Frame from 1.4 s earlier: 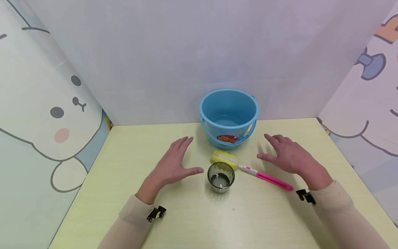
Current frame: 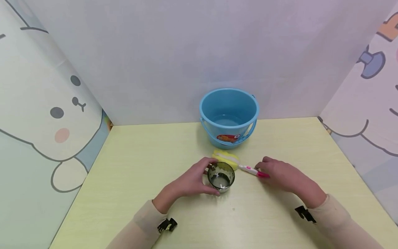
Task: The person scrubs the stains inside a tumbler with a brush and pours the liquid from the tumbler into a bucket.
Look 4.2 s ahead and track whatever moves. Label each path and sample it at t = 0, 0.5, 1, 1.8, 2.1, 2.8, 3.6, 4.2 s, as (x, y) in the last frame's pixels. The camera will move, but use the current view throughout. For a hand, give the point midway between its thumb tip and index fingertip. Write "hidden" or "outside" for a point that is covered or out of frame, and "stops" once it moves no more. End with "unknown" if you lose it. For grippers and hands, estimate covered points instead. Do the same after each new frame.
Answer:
yellow sponge brush with pink handle: (249, 169) (249, 169) (251, 167) (265, 160) (270, 156) (263, 154) (246, 152) (236, 157)
right hand: (260, 179) (263, 179) (265, 176) (281, 168) (287, 164) (285, 157) (265, 146) (251, 150)

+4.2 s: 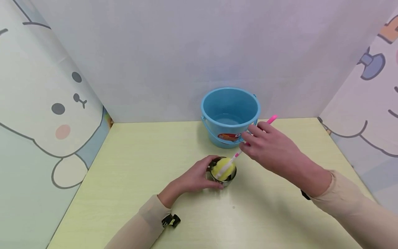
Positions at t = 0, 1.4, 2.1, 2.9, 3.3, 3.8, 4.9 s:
yellow sponge brush with pink handle: (238, 155) (230, 153) (231, 158) stops
right hand: (252, 149) (241, 143) (241, 148) (236, 149) (236, 148) (242, 149) (242, 151)

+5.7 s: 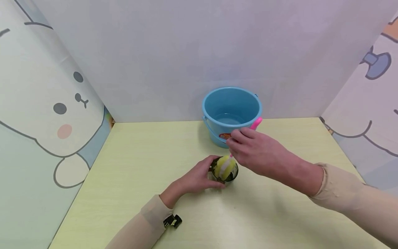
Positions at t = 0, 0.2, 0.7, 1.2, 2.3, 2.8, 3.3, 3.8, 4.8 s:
right hand: (238, 149) (241, 149) (245, 152) (241, 153) (238, 148) (241, 152) (244, 154) (245, 156) (248, 150)

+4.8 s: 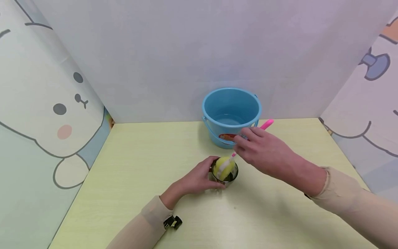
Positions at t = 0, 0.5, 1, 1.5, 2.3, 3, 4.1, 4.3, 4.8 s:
yellow sponge brush with pink handle: (234, 154) (241, 151) (246, 150) (254, 149) (263, 150) (269, 150) (275, 150) (275, 150) (272, 153)
right hand: (248, 151) (254, 149) (262, 148) (272, 147) (281, 150) (287, 152) (292, 152) (289, 149) (287, 154)

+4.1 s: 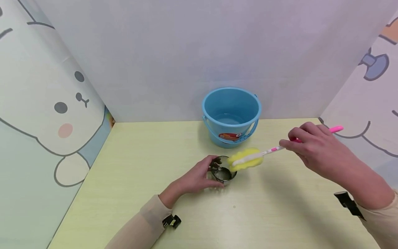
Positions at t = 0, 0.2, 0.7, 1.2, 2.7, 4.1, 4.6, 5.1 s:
yellow sponge brush with pink handle: (274, 149) (274, 149) (271, 152) (268, 154) (281, 152) (280, 162) (278, 164) (277, 167)
right hand: (291, 151) (288, 148) (286, 153) (281, 157) (296, 157) (294, 169) (291, 171) (290, 173)

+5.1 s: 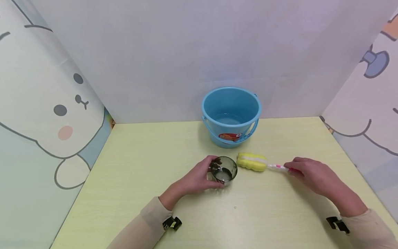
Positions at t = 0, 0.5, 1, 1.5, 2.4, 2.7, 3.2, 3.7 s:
right hand: (291, 173) (290, 176) (289, 177) (288, 176) (286, 155) (282, 142) (276, 118) (272, 100)

